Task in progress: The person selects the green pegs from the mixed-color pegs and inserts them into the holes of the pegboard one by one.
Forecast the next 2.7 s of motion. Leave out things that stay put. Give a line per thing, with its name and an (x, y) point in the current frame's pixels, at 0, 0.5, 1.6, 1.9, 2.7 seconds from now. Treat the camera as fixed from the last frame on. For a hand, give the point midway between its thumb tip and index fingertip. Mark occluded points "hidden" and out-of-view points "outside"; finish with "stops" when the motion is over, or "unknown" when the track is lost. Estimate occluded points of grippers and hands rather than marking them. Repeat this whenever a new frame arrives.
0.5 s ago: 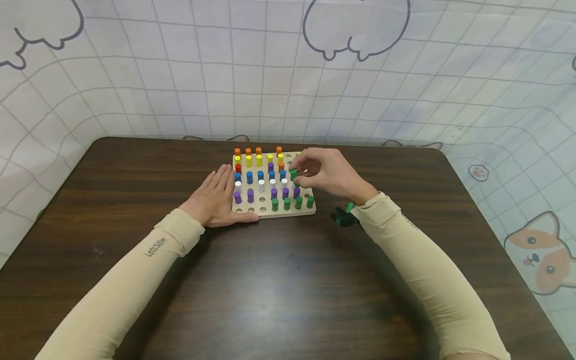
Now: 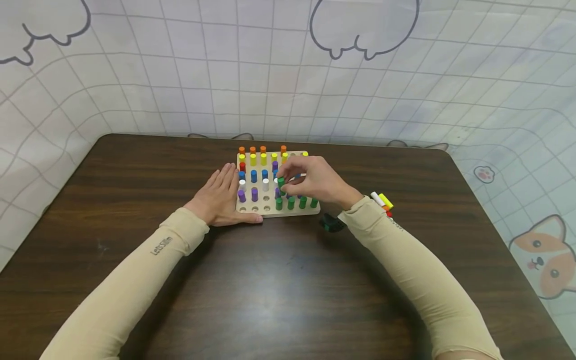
green peg: (282, 185) (269, 194) (265, 202) stops
right hand: (282, 184) (270, 193) (265, 201) (266, 202) (272, 197)

